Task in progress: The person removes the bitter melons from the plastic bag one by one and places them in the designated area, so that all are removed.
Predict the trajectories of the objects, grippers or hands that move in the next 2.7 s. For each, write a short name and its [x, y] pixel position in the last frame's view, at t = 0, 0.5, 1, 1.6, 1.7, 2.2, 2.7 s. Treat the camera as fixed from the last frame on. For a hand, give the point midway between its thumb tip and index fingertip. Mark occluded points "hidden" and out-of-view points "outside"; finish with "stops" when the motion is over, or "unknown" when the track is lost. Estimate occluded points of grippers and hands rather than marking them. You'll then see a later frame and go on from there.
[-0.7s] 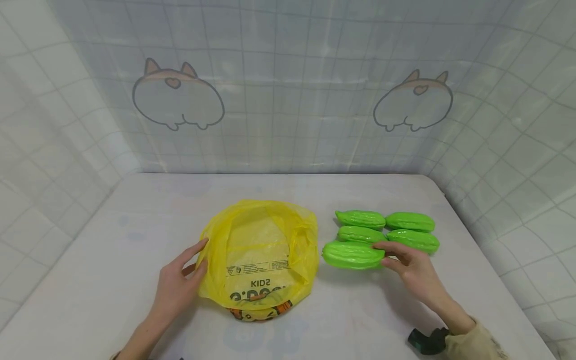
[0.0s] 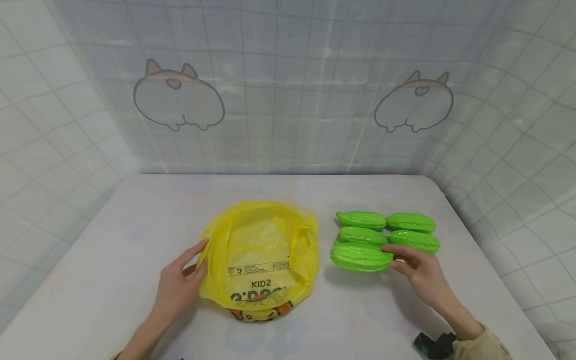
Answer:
green bitter melon: [361, 257] [368, 258] [385, 258] [409, 259] [414, 258] [424, 259] [420, 259]
right hand: [379, 257] [387, 257] [406, 258] [430, 258] [433, 258] [445, 260] [442, 261]

